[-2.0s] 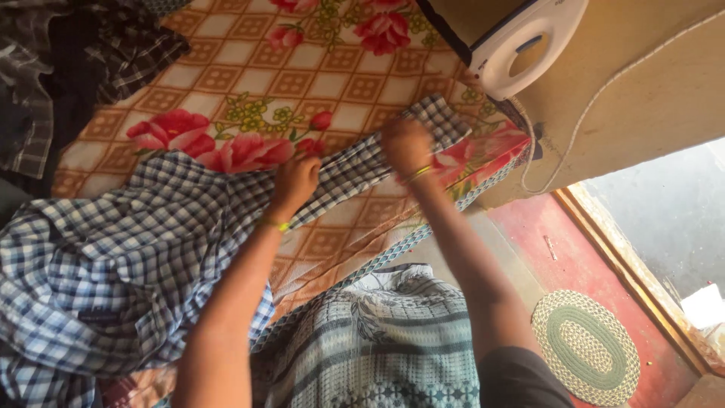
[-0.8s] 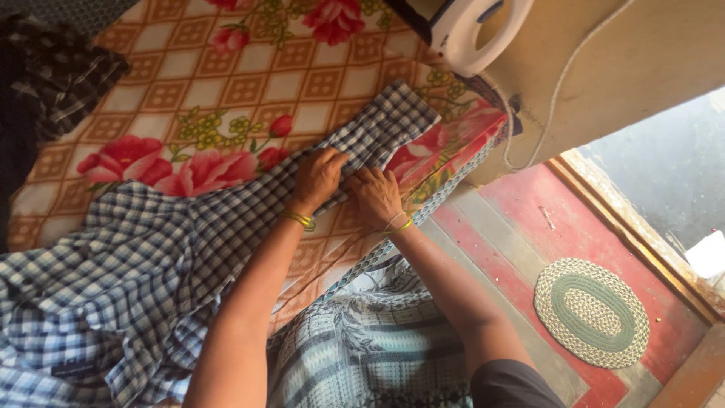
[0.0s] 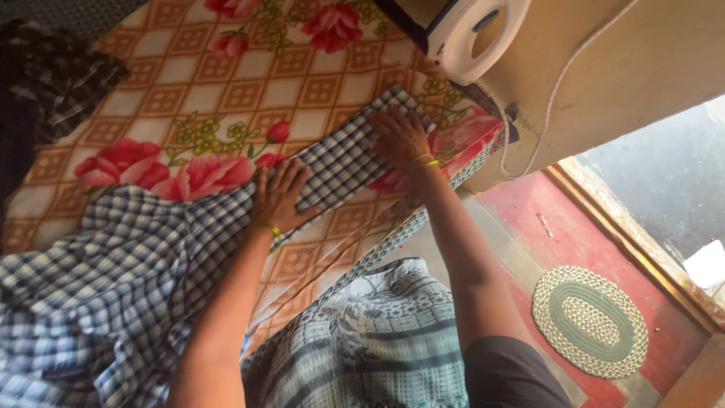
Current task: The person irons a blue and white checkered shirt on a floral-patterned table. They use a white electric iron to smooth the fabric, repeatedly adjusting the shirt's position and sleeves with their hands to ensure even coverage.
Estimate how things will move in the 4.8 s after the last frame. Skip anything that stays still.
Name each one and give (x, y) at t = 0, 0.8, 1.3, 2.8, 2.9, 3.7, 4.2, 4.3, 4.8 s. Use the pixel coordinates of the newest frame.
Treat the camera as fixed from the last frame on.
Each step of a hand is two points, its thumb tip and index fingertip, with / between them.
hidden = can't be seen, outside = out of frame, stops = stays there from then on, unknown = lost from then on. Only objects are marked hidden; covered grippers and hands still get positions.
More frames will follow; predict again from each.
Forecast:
blue and white checkered shirt: (147, 272) (101, 288) (92, 286) (77, 320) (66, 314) (91, 288) (75, 289) (75, 291) (94, 291)
white electric iron: (476, 34) (476, 34) (391, 41) (289, 198) (275, 200) (311, 151) (319, 134) (309, 138) (285, 151)
left hand: (318, 207)/(305, 165) (231, 264)/(212, 238) (232, 265)/(231, 261) (211, 228)/(209, 219) (224, 196)/(226, 186) (252, 172)/(252, 171) (234, 186)/(227, 187) (227, 187)/(222, 189) (225, 183)/(222, 182)
right hand: (371, 143)/(370, 114) (474, 73)/(504, 65) (430, 62)/(419, 38) (302, 181)/(284, 181) (288, 186)/(270, 185) (323, 139)/(313, 137) (331, 122)/(322, 121) (322, 124)/(313, 124) (299, 136)/(289, 135)

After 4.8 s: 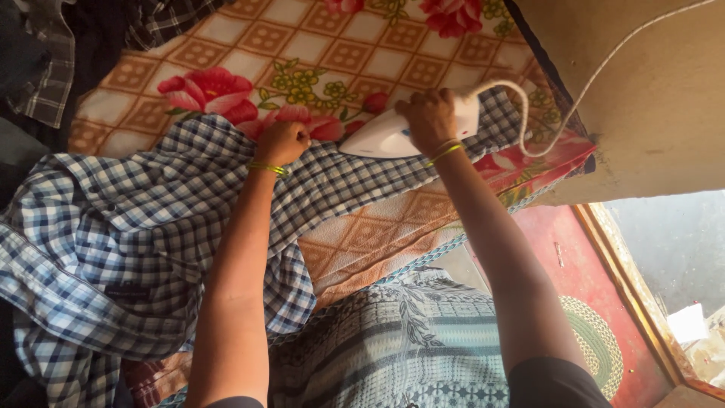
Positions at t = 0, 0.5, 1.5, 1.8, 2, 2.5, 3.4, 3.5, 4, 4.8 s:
blue and white checkered shirt: (187, 221) (172, 233) (149, 265) (149, 265) (149, 265) (149, 265) (149, 265) (149, 265) (149, 265) (189, 231)
white electric iron: (412, 128) (355, 136) (366, 177) (350, 191) (377, 180) (311, 211) (334, 174) (345, 172) (356, 147) (396, 141)
left hand: (310, 139)/(305, 137) (287, 208)/(278, 180) (256, 254)/(256, 195) (252, 257)/(249, 196) (246, 258)/(237, 196) (242, 263)/(234, 197) (270, 221)/(249, 191) (272, 221)/(249, 191) (262, 222)/(243, 194) (281, 146)/(274, 146)
right hand: (409, 114)/(399, 110) (348, 122)/(334, 118) (370, 170)/(350, 165) (351, 186)/(333, 181) (377, 172)/(358, 170) (302, 204)/(290, 200) (331, 167)/(311, 143) (343, 162)/(322, 139) (356, 139)/(343, 115) (387, 134)/(373, 121)

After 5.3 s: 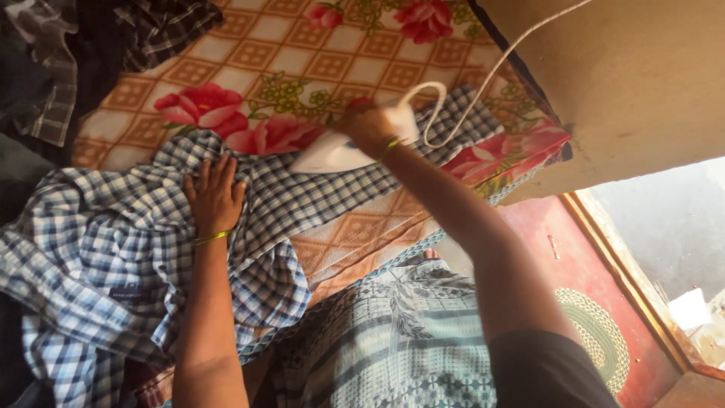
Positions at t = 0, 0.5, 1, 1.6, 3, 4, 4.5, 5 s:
blue and white checkered shirt: (170, 238) (170, 238) (170, 238) (170, 238) (170, 249) (184, 224) stops
white electric iron: (355, 143) (485, 110) (432, 137) (424, 148) (348, 162) (382, 124) (332, 136) (361, 147)
left hand: (243, 182)/(231, 159) (250, 183)/(237, 160) (287, 245)/(274, 211) (260, 253)/(248, 222) (255, 258)/(247, 253) (258, 148)/(251, 146) (254, 151)/(246, 145) (267, 253)/(269, 236)
right hand: (348, 128)/(335, 125) (483, 100)/(469, 96) (425, 125)/(415, 121) (412, 139)/(401, 134) (329, 159)/(323, 135) (378, 117)/(362, 111) (325, 123)/(304, 118) (351, 140)/(337, 141)

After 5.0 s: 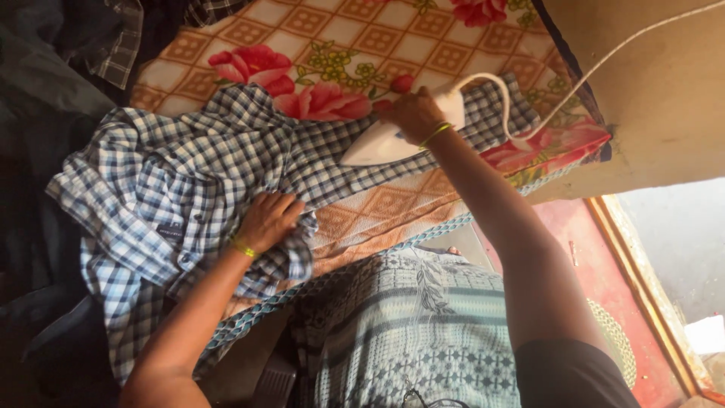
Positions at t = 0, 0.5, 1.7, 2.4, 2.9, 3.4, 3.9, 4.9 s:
white electric iron: (406, 131) (391, 156) (435, 116) (524, 126) (480, 138) (383, 144) (422, 141) (356, 153)
left hand: (299, 217)/(303, 201) (277, 216)/(287, 216) (342, 166)/(322, 130) (344, 169)/(320, 132) (329, 177)/(306, 138) (282, 178)/(273, 152) (278, 179)/(272, 155) (270, 175)/(267, 152)
right hand: (397, 123)/(383, 122) (380, 148)/(367, 145) (422, 109)/(415, 107) (515, 111)/(506, 107) (472, 126)/(463, 127) (374, 144)/(365, 114) (401, 133)/(400, 112) (337, 166)/(321, 141)

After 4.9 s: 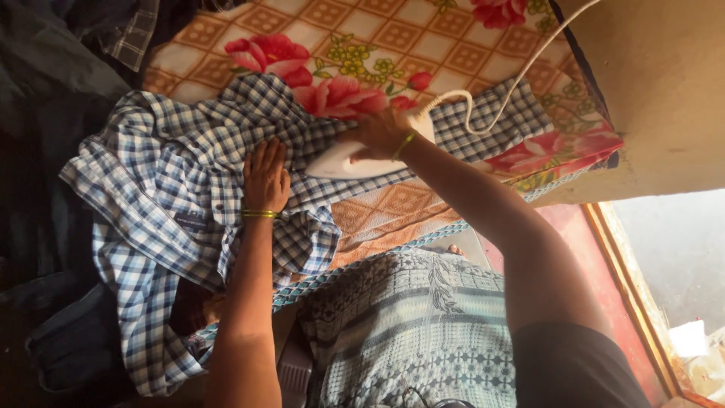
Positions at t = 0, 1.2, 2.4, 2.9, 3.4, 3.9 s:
white electric iron: (372, 151) (418, 139) (350, 164) (366, 169) (476, 123) (656, 89)
left hand: (283, 169)/(281, 145) (284, 169)/(281, 145) (268, 172)/(278, 149) (288, 172)/(277, 148) (281, 175)/(266, 151) (283, 169)/(272, 144)
right hand: (352, 163)/(337, 137) (397, 137)/(402, 115) (339, 184)/(320, 161) (353, 180)/(341, 156) (459, 130)/(451, 111) (668, 94)/(698, 78)

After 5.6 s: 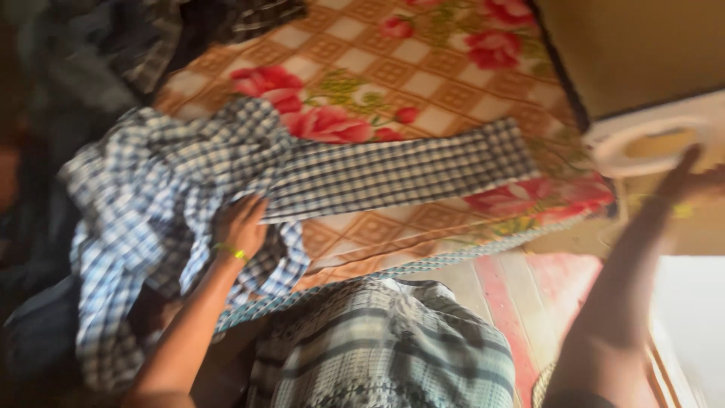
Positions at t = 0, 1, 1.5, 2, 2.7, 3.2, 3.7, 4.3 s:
blue and white checkered shirt: (210, 193) (240, 232) (242, 276) (275, 223) (261, 219) (265, 217) (245, 220) (260, 220)
left hand: (261, 219)/(265, 200) (150, 254)/(154, 237) (118, 231)/(118, 220) (291, 159)/(283, 149) (316, 235)/(331, 225) (325, 196)/(324, 186) (298, 201)/(278, 169) (343, 230)/(340, 227)

